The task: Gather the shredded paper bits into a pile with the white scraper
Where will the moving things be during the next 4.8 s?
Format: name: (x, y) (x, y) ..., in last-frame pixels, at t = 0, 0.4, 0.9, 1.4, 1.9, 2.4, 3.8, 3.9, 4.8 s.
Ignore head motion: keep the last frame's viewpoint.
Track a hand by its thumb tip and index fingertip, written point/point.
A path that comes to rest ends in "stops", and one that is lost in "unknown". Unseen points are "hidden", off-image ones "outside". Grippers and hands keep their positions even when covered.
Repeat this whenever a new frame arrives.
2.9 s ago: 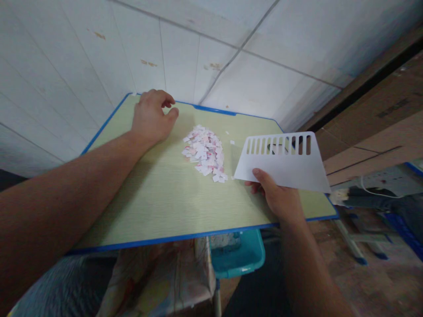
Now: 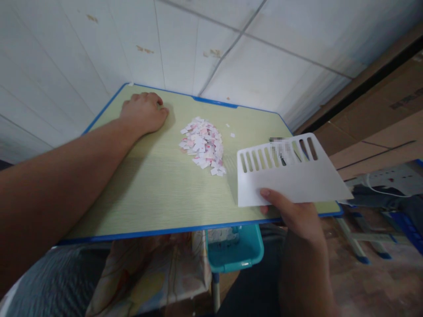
white slotted plastic scraper: (290, 173) (272, 155) (276, 169) (277, 171) (275, 174) (282, 169) (281, 169) (278, 170) (285, 168)
small white paper scrap: hidden hidden (221, 195) (220, 193) (222, 208) (223, 195) (228, 194) (228, 205) (231, 198)
left hand: (167, 108)/(160, 104) (173, 112)/(168, 101) (171, 111)/(164, 105) stops
right hand: (256, 186)/(268, 199) (239, 166)/(244, 184) (244, 183)/(255, 196) (249, 187)/(256, 207) (247, 193)/(253, 210) (253, 184)/(256, 201) (253, 184)/(257, 202) (250, 188)/(257, 205) (256, 184)/(260, 196)

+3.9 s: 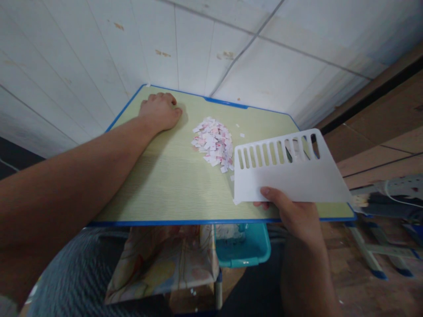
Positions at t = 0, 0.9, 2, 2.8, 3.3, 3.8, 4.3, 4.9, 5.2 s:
white slotted plastic scraper: (288, 170) (296, 168) (289, 169) (283, 178) (284, 193) (285, 205) (292, 187) (301, 186) (296, 183)
small white paper scrap: (236, 202) (239, 195) (235, 205) (236, 233) hidden hidden hidden hidden hidden
right hand: (259, 187)/(266, 203) (264, 183)/(269, 195) (263, 187)/(269, 202) (261, 198)/(270, 199) (256, 203)/(258, 220) (256, 204)/(249, 217) (261, 187)/(260, 219) (262, 185)/(260, 203) (265, 194)/(266, 209)

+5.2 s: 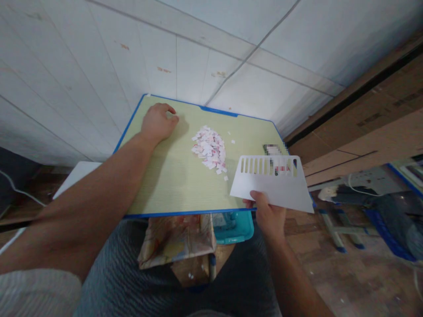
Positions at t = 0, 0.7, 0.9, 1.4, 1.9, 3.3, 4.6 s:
white slotted plastic scraper: (271, 181) (261, 193) (246, 193) (245, 192) (287, 179) (251, 193) (275, 179)
right hand: (250, 190)/(250, 200) (231, 200)/(235, 217) (224, 205)/(225, 219) (222, 205)/(225, 218) (258, 185)/(258, 187) (232, 202)/(229, 219) (255, 182)/(250, 189)

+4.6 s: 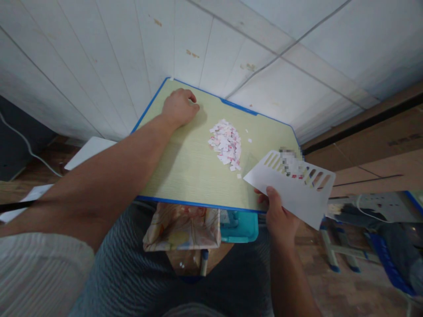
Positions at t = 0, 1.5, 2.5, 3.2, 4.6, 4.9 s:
white slotted plastic scraper: (292, 185) (326, 198) (275, 171) (273, 176) (282, 188) (283, 189)
left hand: (199, 108)/(197, 102) (199, 106)/(196, 103) (194, 105)/(191, 101) (170, 138)/(167, 129) stops
right hand: (269, 185)/(261, 191) (296, 198)/(302, 197) (258, 178)/(253, 191) (260, 180)/(255, 189) (268, 197)/(267, 209) (270, 197)/(269, 204)

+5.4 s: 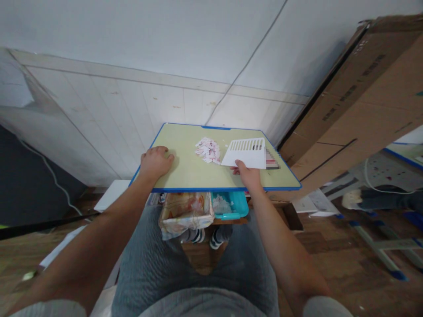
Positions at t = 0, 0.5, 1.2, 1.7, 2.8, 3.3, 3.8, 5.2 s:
white slotted plastic scraper: (246, 153) (224, 148) (216, 152) (222, 154) (241, 164) (246, 154) (249, 156) (256, 160)
left hand: (171, 156)/(167, 152) (170, 157)/(167, 153) (170, 156)/(168, 153) (170, 156)/(168, 154) (170, 156)/(167, 152) (171, 156)/(167, 153) (171, 156)/(168, 153) (179, 146)/(177, 143)
right hand: (235, 159)/(236, 164) (215, 156)/(216, 161) (210, 161)/(210, 162) (213, 165)/(214, 167) (237, 173)/(240, 174) (234, 161)/(237, 162) (239, 163)/(241, 162) (246, 169)/(250, 181)

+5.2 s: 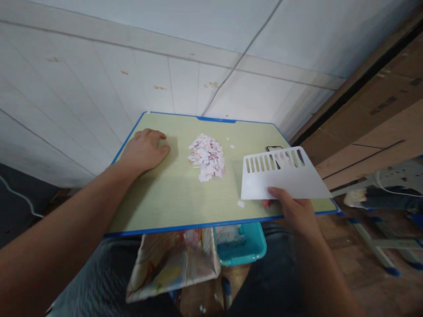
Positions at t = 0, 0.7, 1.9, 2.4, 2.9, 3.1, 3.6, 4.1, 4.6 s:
white slotted plastic scraper: (282, 176) (279, 181) (282, 172) (271, 172) (244, 186) (244, 187) (243, 188) (249, 158) (260, 161)
small white paper scrap: (241, 203) (240, 213) (245, 216) (245, 216) hidden hidden hidden hidden hidden
right hand: (267, 188)/(272, 207) (262, 195)/(269, 201) (265, 182)/(268, 195) (252, 183)/(255, 197) (228, 201)/(234, 222) (227, 203)/(235, 223) (229, 202)/(236, 222) (231, 169)/(234, 184) (241, 174)/(242, 185)

